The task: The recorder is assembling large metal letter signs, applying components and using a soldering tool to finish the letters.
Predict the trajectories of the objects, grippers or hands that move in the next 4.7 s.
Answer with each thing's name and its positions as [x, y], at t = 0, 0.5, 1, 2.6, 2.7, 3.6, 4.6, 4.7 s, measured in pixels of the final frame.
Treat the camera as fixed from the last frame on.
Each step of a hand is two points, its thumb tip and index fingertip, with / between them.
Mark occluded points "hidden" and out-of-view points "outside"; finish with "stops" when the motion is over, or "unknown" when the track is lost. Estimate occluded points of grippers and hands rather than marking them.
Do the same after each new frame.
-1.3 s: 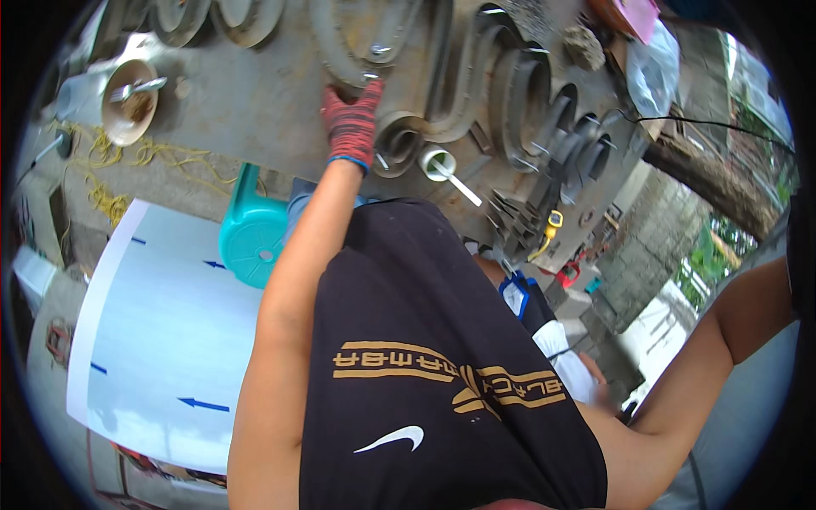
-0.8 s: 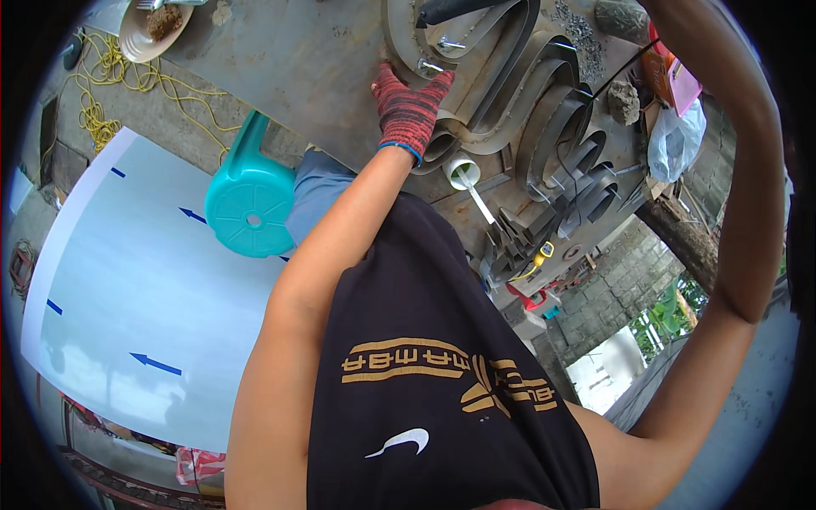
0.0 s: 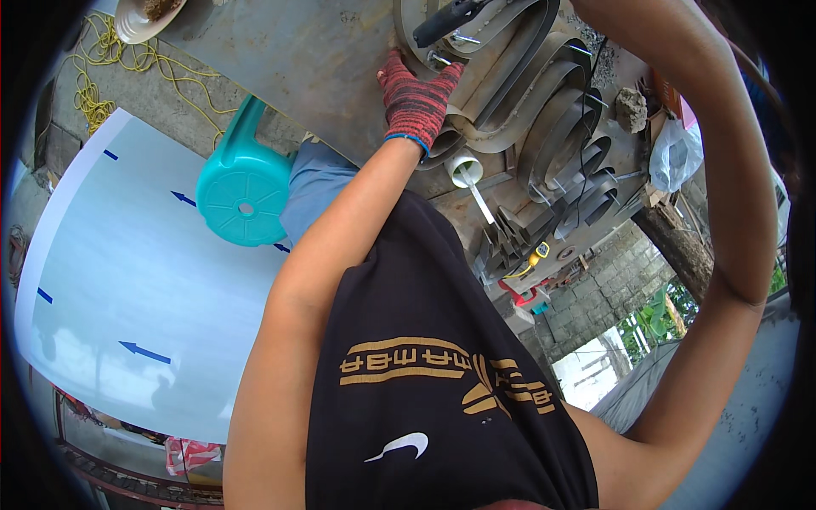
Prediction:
soldering iron with wooden handle: [456, 15] [461, 24] [450, 33] [430, 52] [431, 52] [457, 23] [667, 137] [666, 138]
right hand: outside outside/[577, 4] outside/[526, 1] outside outside outside [688, 178]/[691, 149] [685, 177]/[687, 148]

